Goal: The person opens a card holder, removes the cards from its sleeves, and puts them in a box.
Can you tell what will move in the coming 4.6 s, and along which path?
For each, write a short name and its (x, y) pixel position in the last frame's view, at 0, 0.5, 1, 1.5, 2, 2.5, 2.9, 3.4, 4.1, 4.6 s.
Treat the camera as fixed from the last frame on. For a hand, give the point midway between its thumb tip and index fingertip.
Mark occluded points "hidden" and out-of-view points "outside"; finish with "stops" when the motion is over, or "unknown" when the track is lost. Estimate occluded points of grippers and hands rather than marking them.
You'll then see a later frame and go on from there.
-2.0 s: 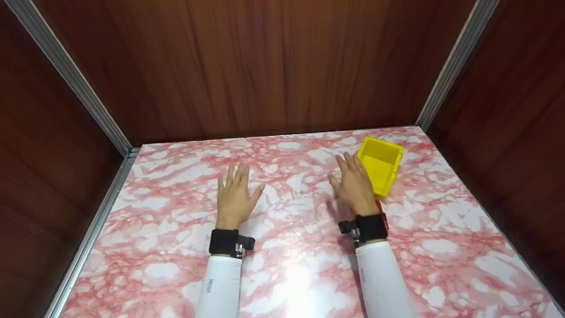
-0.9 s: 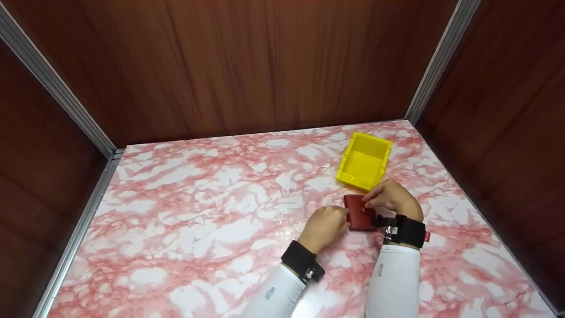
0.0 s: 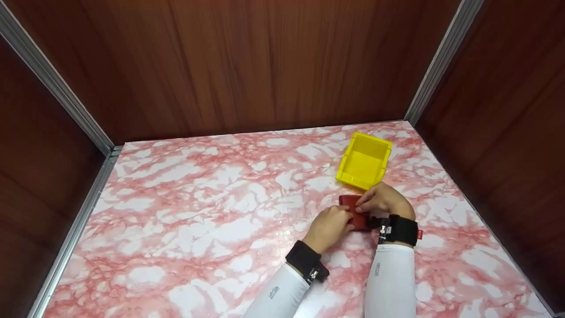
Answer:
red card holder: (354, 212) (336, 213) (317, 215) (302, 216) (286, 219) (276, 220) stops
left hand: (357, 220) (337, 218) (319, 212) (303, 208) (286, 209) (277, 211) (277, 210) (271, 206) (272, 212) (271, 212)
right hand: (360, 205) (343, 204) (324, 206) (309, 207) (291, 210) (283, 212) (282, 209) (287, 204) (286, 210) (285, 210)

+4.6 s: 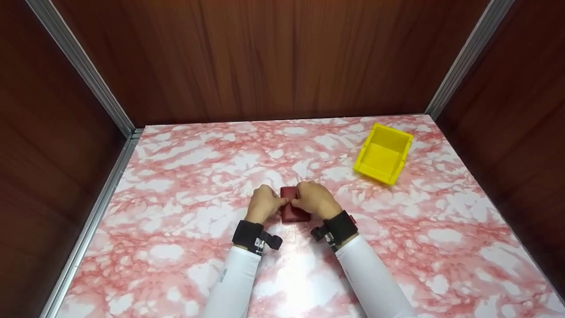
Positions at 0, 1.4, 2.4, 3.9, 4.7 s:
left hand: (288, 199) (288, 199) (289, 199) (289, 198) (309, 195)
right hand: (301, 198) (300, 200) (302, 197) (319, 202) (320, 202)

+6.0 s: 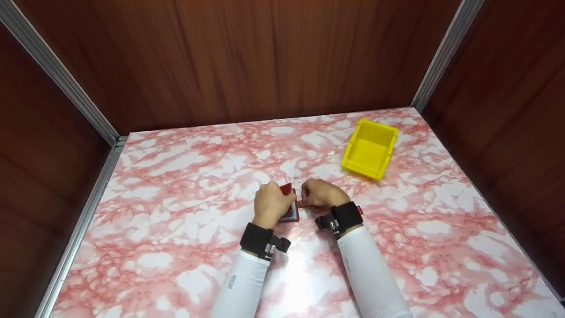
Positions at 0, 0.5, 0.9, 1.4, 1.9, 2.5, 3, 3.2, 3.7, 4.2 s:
red card holder: (288, 205) (283, 205) (280, 205) (274, 205) stops
left hand: (293, 194) (282, 193) (269, 194) (254, 199) (249, 205) (249, 205) (252, 202) (252, 203) (261, 194) (266, 197)
right hand: (307, 201) (307, 202) (307, 202) (306, 202) (307, 202) (308, 202) (308, 202) (307, 202) (298, 193) (289, 200)

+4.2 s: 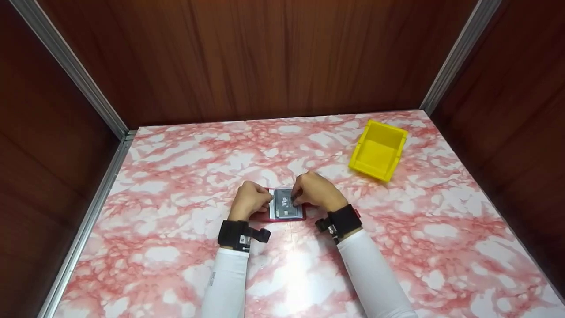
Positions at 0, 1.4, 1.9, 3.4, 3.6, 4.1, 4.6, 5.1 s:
black VIP card: (285, 203) (284, 204) (282, 204) (280, 203) (280, 203) (275, 203) stops

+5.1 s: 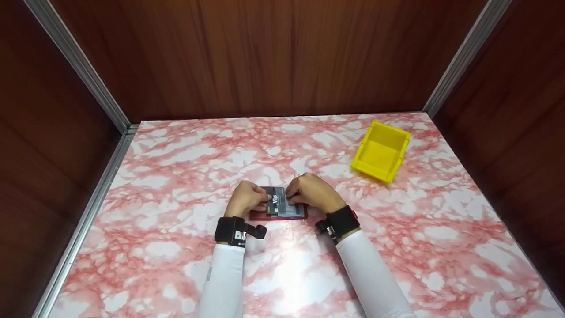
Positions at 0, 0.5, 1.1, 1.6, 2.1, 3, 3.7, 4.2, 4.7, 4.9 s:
black VIP card: (275, 201) (270, 200) (267, 190) (274, 184) (277, 179) (279, 175) (289, 165) (355, 135) (383, 145) (375, 149)
left hand: (272, 194) (267, 192) (265, 183) (272, 177) (275, 173) (276, 173) (277, 174) (279, 178) stops
right hand: (290, 197) (293, 197) (295, 196) (294, 188) (289, 179) (294, 178) (306, 167) (367, 140) (393, 148) (389, 150)

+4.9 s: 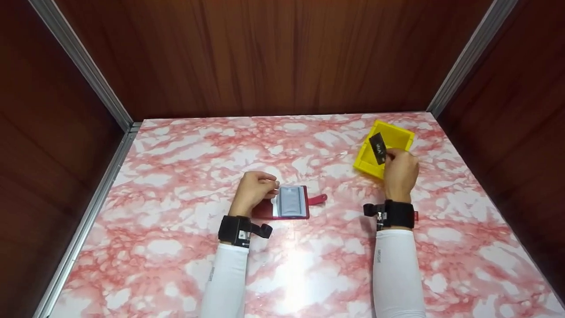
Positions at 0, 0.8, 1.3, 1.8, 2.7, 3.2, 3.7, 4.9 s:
black VIP card: (379, 148) (373, 160) (375, 159) (374, 160) (378, 162) stops
left hand: (281, 179) (281, 179) (282, 180) (281, 179) (282, 195) (278, 199) (278, 199) (262, 184)
right hand: (393, 150) (389, 157) (391, 156) (386, 156) (306, 197) (303, 199) (300, 198) (273, 198)

